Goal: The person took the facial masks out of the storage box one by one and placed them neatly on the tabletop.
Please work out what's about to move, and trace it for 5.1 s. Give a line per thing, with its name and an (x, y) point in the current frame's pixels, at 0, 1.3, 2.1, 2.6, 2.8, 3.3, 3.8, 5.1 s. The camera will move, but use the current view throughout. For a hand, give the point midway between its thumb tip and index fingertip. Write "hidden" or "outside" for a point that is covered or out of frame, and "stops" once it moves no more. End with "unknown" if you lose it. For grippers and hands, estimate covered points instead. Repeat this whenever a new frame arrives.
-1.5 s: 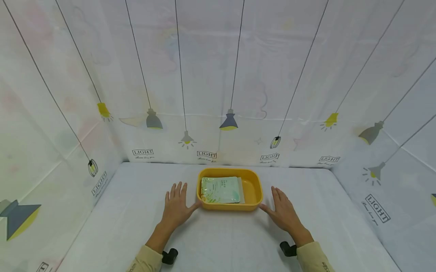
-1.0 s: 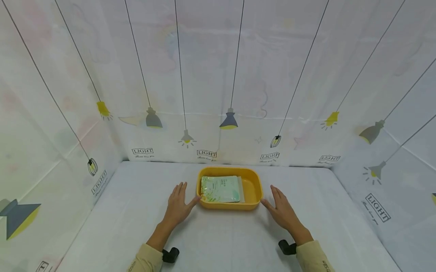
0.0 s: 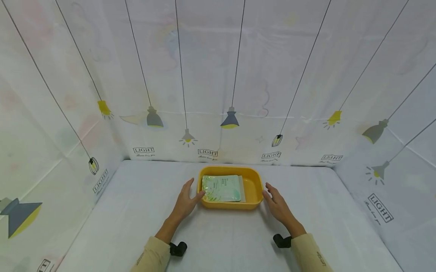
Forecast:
yellow plastic storage box: (230, 188) (231, 188) (231, 188) (230, 188) (231, 188) (229, 188) (219, 190) (185, 192)
green facial mask packet: (222, 188) (222, 188) (222, 188) (222, 188) (222, 188) (220, 189) (210, 190) (177, 193)
beige and silver facial mask packet: (243, 190) (243, 190) (243, 190) (243, 190) (243, 189) (241, 190) (232, 191) (200, 193)
left hand: (205, 183) (208, 182) (206, 183) (206, 183) (206, 183) (204, 184) (194, 185) (160, 188)
right hand: (269, 186) (265, 185) (265, 185) (265, 186) (265, 186) (263, 187) (253, 187) (221, 190)

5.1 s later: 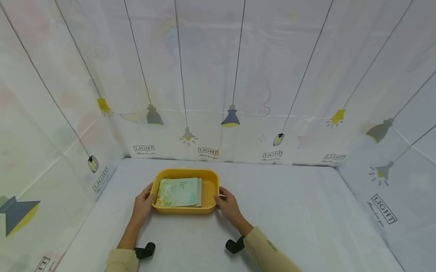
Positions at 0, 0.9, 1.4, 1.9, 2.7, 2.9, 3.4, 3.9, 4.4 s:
right hand: (221, 189) (223, 189) (227, 177) (223, 170) (206, 177) (204, 180) (201, 185) stops

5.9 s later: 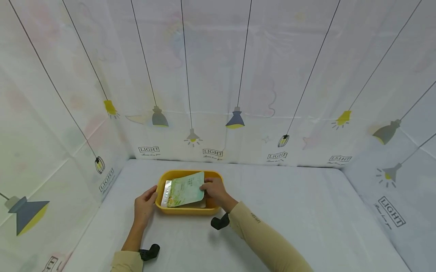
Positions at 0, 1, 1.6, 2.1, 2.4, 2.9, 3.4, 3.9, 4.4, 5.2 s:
green facial mask packet: (187, 190) (207, 181) (228, 176) (243, 176) (246, 178) (246, 182) stops
right hand: (207, 183) (227, 175) (249, 172) (263, 173) (266, 176) (266, 179) (266, 182) (268, 183) (268, 179) (247, 173)

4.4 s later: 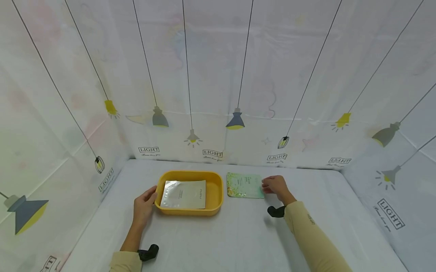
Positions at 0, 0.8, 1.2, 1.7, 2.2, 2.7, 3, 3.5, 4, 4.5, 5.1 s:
right hand: (267, 181) (247, 174) (234, 172) (220, 174) (210, 181) (208, 187) (208, 187) (205, 190) (203, 191) (204, 187) (210, 183)

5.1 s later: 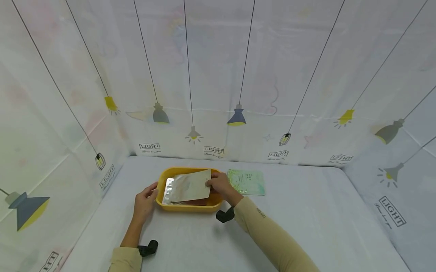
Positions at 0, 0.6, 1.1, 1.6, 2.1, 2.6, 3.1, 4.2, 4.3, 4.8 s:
beige and silver facial mask packet: (191, 186) (199, 183) (207, 180) (221, 177) (239, 174) (255, 176) (268, 177) (284, 185) stops
right hand: (211, 180) (219, 177) (228, 174) (241, 171) (261, 168) (276, 171) (289, 173) (306, 180) stops

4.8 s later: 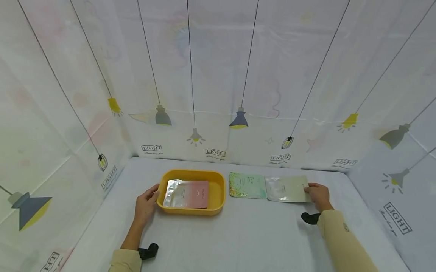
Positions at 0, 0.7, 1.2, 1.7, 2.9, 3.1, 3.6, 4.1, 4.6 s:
right hand: (309, 186) (309, 190) (311, 189) (314, 192) (289, 178) (284, 176) (271, 170) (255, 168) (240, 169)

